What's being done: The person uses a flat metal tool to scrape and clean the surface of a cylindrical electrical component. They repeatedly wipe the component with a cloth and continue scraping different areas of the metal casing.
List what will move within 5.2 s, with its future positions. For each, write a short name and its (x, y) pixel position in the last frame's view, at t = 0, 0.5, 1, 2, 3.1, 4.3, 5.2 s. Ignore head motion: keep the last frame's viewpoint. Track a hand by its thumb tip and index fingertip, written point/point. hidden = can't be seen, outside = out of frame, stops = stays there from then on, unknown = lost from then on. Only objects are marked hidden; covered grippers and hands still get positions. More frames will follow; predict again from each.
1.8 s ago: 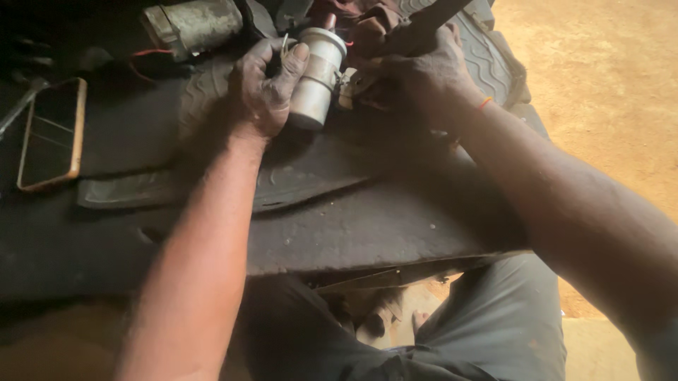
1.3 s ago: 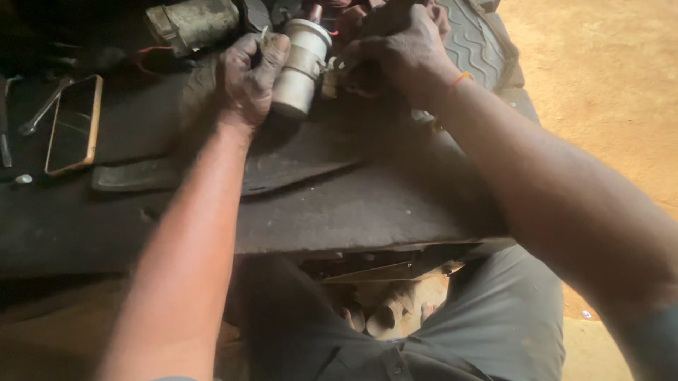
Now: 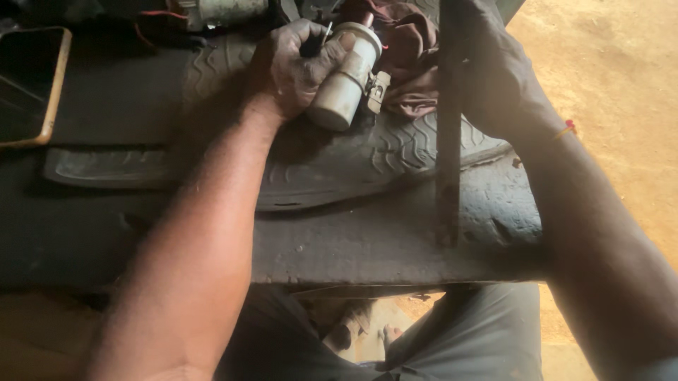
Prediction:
long flat metal blade: (449, 116) (482, 147) (488, 142) (486, 130) (486, 139) (485, 130) (476, 132)
right hand: (461, 44)/(456, 9) (429, 59)/outside (417, 64)/(414, 28) (407, 101)/(400, 77) (399, 100)/(386, 82) (389, 98)/(386, 78) (390, 94)/(384, 77)

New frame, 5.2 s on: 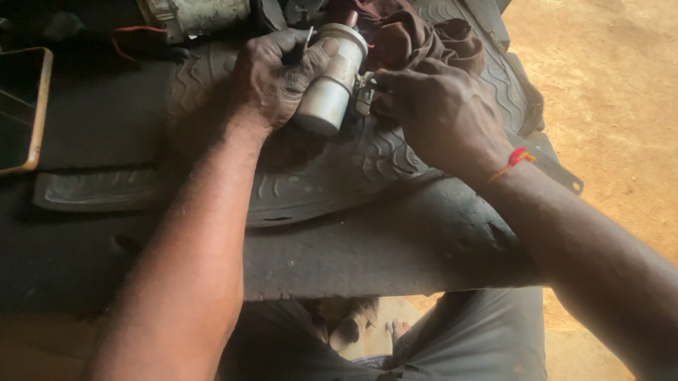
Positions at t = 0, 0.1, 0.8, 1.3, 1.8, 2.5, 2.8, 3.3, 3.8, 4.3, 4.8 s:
long flat metal blade: (477, 135) (477, 133) (475, 134) (480, 143) (481, 137) (486, 147) (478, 146) (477, 130) (470, 134) (472, 140) (475, 145)
right hand: (386, 97)/(378, 79) (384, 98)/(377, 78) (383, 97)/(372, 75) (387, 100)/(377, 79) (391, 96)/(381, 77) (386, 105)/(377, 90) (379, 112)/(372, 93) (381, 101)/(375, 78) (375, 114)/(366, 94) (382, 117)/(374, 98) (376, 116)/(368, 97)

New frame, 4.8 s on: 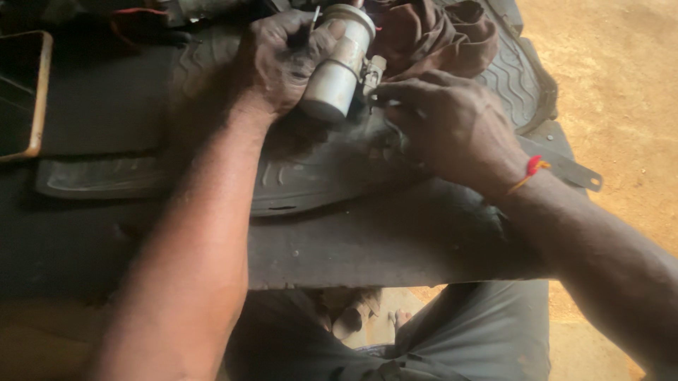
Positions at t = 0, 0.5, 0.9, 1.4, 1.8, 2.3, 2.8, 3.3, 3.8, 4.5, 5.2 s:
long flat metal blade: (487, 141) (483, 137) (488, 135) (493, 138) (494, 140) (499, 144) (497, 138) (494, 134) (493, 136) (487, 131) (515, 130)
left hand: (338, 32)/(334, 37) (337, 29)/(336, 35) (340, 28)/(338, 35) (343, 31)/(341, 37) (341, 32)/(339, 34) (341, 32)/(338, 37) (339, 31)/(337, 36) (340, 32)/(338, 38) (339, 29)/(338, 33) (339, 33)/(335, 37) (335, 32)/(334, 55)
right hand: (384, 109)/(377, 89) (390, 108)/(381, 91) (391, 105)/(382, 89) (396, 102)/(389, 85) (403, 95)/(390, 82) (401, 97)/(392, 83) (397, 90)/(390, 80) (401, 89)/(391, 74) (392, 95)/(386, 77) (389, 90)/(386, 71) (413, 89)/(411, 82)

